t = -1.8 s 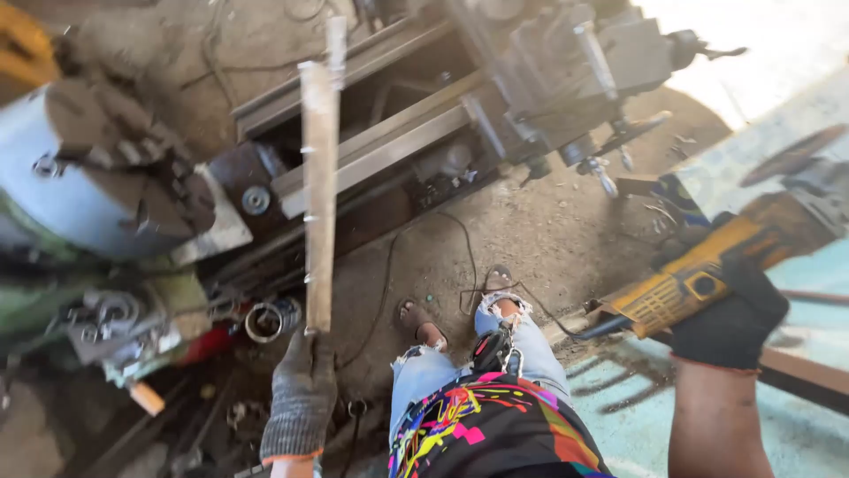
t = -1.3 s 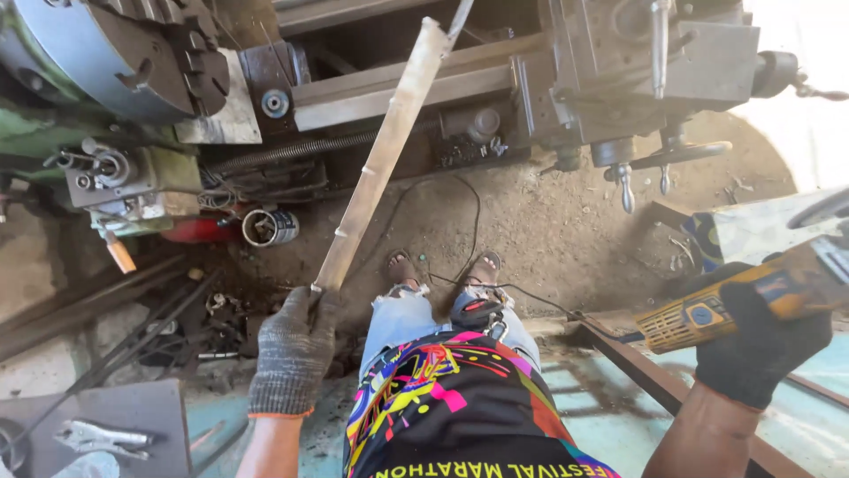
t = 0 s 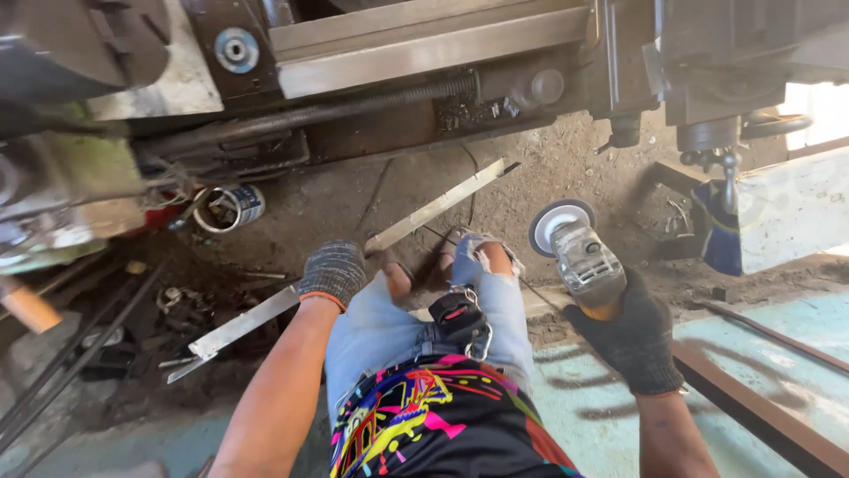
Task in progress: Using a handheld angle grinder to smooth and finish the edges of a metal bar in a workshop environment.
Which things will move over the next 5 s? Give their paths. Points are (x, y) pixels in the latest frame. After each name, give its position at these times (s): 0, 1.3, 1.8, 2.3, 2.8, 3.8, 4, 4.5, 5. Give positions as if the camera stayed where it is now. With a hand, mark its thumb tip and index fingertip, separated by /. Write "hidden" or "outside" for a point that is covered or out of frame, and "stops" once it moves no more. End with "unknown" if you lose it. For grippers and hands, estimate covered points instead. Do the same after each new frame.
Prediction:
long pale metal bar: (365, 252) (430, 143) stops
yellow angle grinder: (593, 281) (554, 221) (531, 198) (511, 184) (505, 180) (486, 181) stops
left hand: (374, 257)/(364, 241) (430, 155)/(429, 131) stops
right hand: (567, 317)/(617, 272) (532, 226)/(564, 219) (511, 201)/(538, 191) (494, 189)/(520, 179) (490, 183)/(508, 174) (470, 186)/(488, 176) (464, 189)/(484, 178) stops

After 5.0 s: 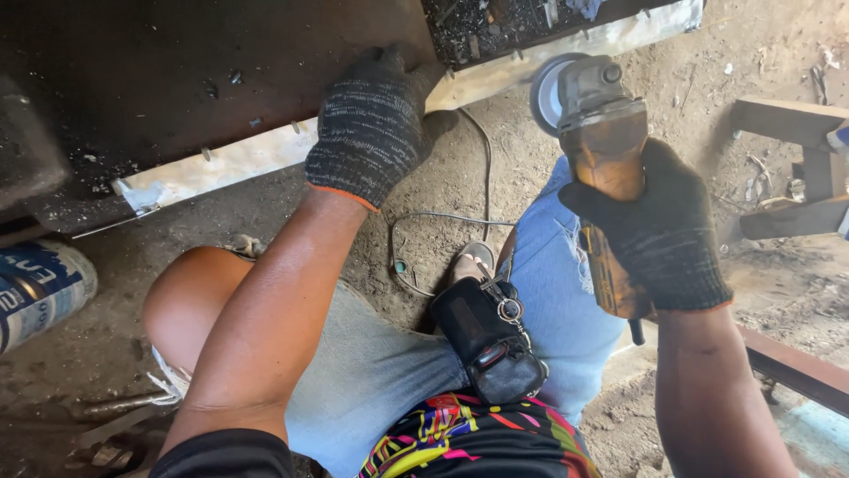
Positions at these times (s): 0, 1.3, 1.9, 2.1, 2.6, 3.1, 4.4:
yellow angle grinder: (609, 179) (594, 181) (579, 183) (584, 184) (579, 184) (590, 180) (622, 170)
right hand: (568, 192)/(600, 169) (559, 189)/(579, 178) (543, 192)/(568, 181) (549, 189)/(569, 173) (544, 187)/(562, 171) (560, 181)/(584, 179) (590, 175)/(618, 157)

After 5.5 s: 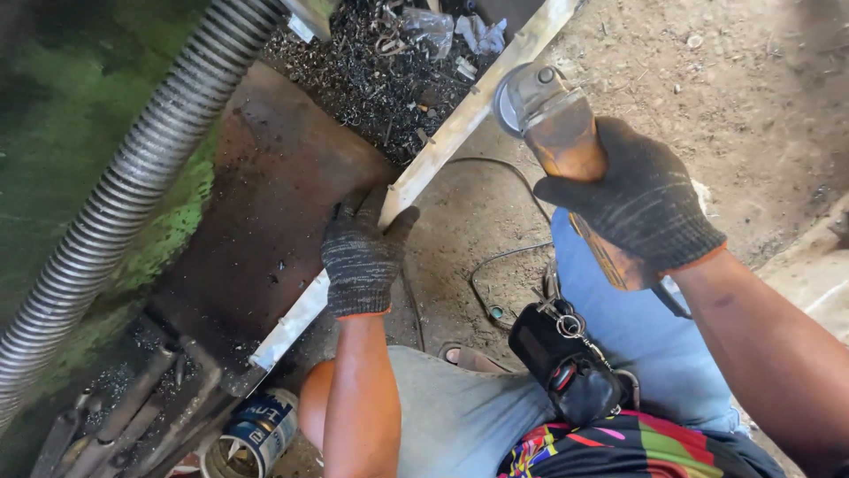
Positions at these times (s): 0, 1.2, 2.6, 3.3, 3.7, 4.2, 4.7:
long pale metal bar: (409, 186) (396, 200) (423, 186) (429, 174) (408, 191) (406, 198) (402, 201)
yellow angle grinder: (578, 166) (524, 214) (709, 160) (744, 149) (670, 169) (588, 197) (550, 213)
right hand: (543, 186)/(575, 160) (499, 239)/(529, 214) (738, 167)/(650, 140) (762, 143)/(681, 134) (686, 168)/(622, 156) (561, 227)/(559, 183) (512, 238)/(530, 196)

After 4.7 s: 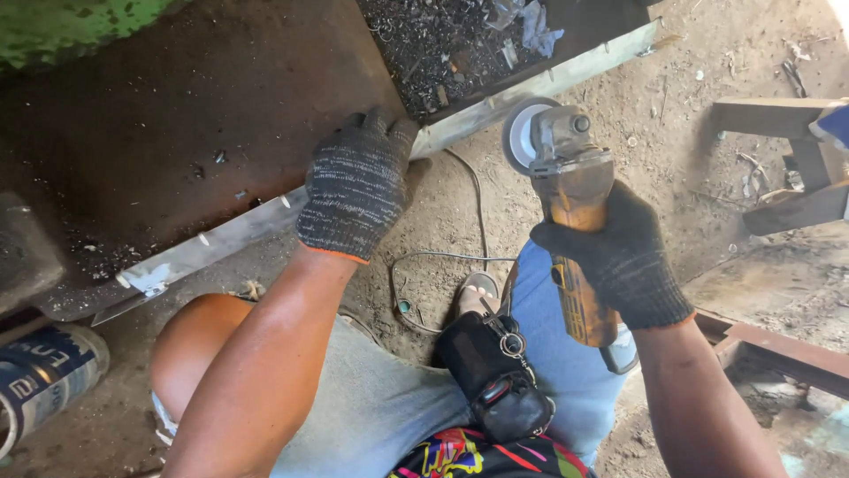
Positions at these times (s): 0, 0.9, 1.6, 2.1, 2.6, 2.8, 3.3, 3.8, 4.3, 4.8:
yellow angle grinder: (580, 219) (576, 208) (577, 208) (575, 208) (570, 205) (569, 212) (571, 216) (556, 209) (552, 206) (564, 204)
right hand: (533, 230)/(559, 197) (517, 215)/(551, 186) (523, 216)/(552, 187) (532, 212)/(552, 191) (533, 199)/(540, 187) (536, 207)/(540, 195) (532, 220)/(553, 189) (512, 222)/(543, 191) (516, 217)/(552, 186) (518, 212)/(552, 187)

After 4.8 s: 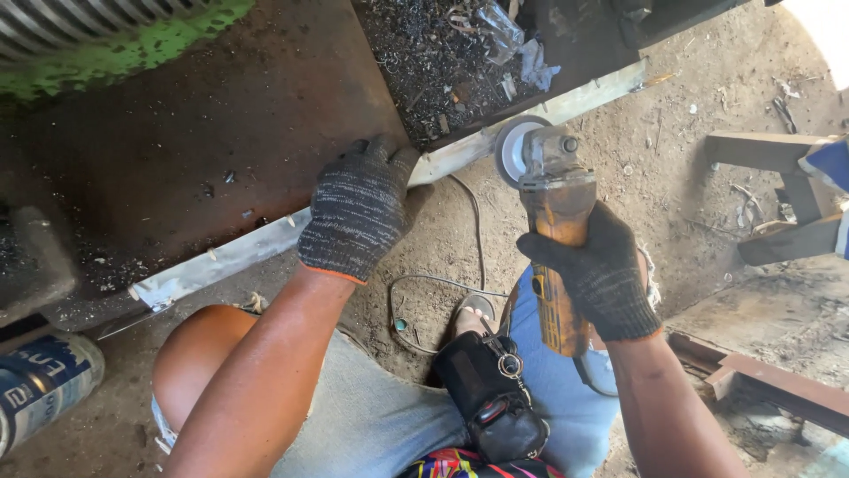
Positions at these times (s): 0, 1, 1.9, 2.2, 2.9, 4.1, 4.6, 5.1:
yellow angle grinder: (558, 232) (560, 241) (531, 256) (521, 261) (547, 255) (516, 253) (529, 254) (540, 248)
right hand: (515, 239)/(547, 216) (521, 247)/(547, 228) (494, 271)/(538, 236) (489, 280)/(530, 252) (509, 266)/(559, 245) (480, 268)/(514, 257) (489, 265)/(519, 238) (499, 251)/(523, 235)

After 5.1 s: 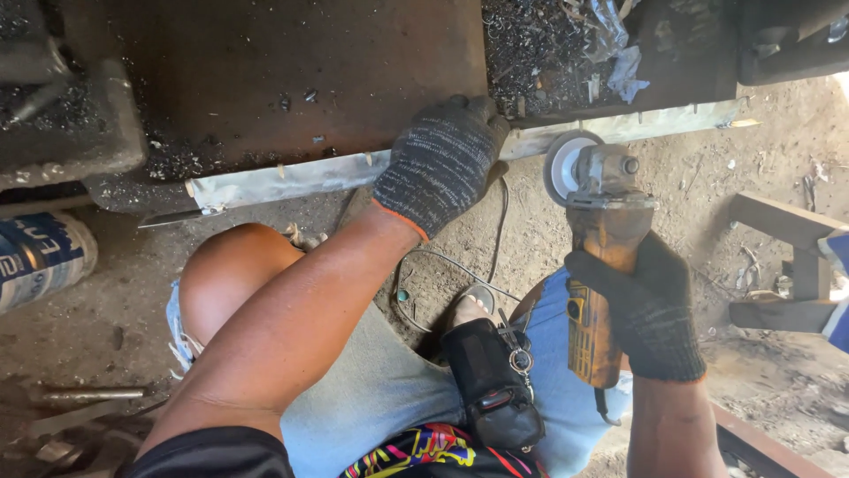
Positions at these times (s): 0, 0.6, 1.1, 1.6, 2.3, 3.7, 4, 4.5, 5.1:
yellow angle grinder: (606, 252) (619, 243) (624, 241) (625, 246) (604, 249) (592, 251) (605, 249) (579, 264) (572, 265)
right hand: (566, 244)/(589, 235) (587, 249)/(598, 231) (592, 244)/(606, 220) (592, 248)/(605, 230) (571, 257)/(579, 237) (543, 255)/(570, 230) (563, 242)/(589, 222) (540, 268)/(591, 245) (529, 274)/(585, 244)

